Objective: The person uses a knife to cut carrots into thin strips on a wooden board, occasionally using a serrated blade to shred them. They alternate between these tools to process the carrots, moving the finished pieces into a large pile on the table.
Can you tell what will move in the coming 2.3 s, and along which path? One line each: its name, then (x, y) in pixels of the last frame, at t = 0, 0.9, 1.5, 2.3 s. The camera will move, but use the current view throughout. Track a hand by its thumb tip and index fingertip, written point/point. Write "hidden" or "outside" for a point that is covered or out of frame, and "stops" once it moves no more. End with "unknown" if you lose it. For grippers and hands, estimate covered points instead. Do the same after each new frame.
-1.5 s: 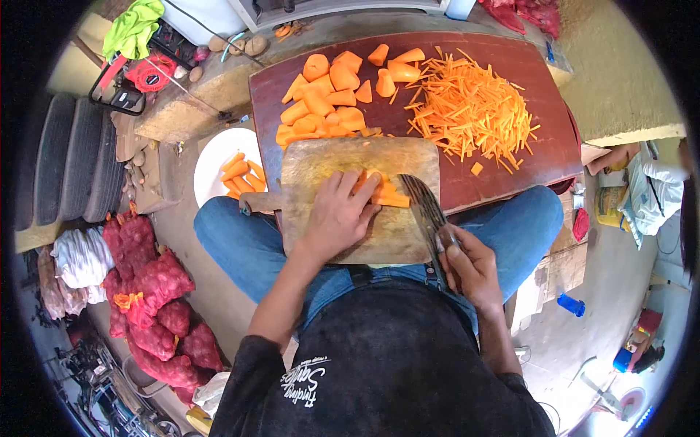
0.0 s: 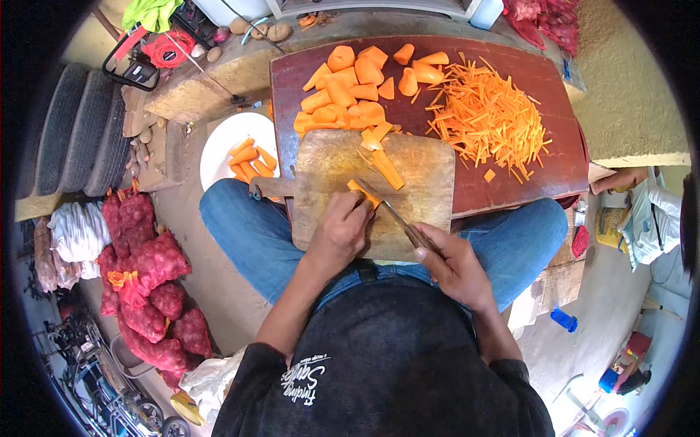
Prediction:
kitchen knife: (400, 221) (388, 217) (362, 196) (367, 208)
right hand: (416, 250)/(412, 224) (402, 249)/(399, 217) (381, 228)/(375, 197) (388, 240)/(383, 211)

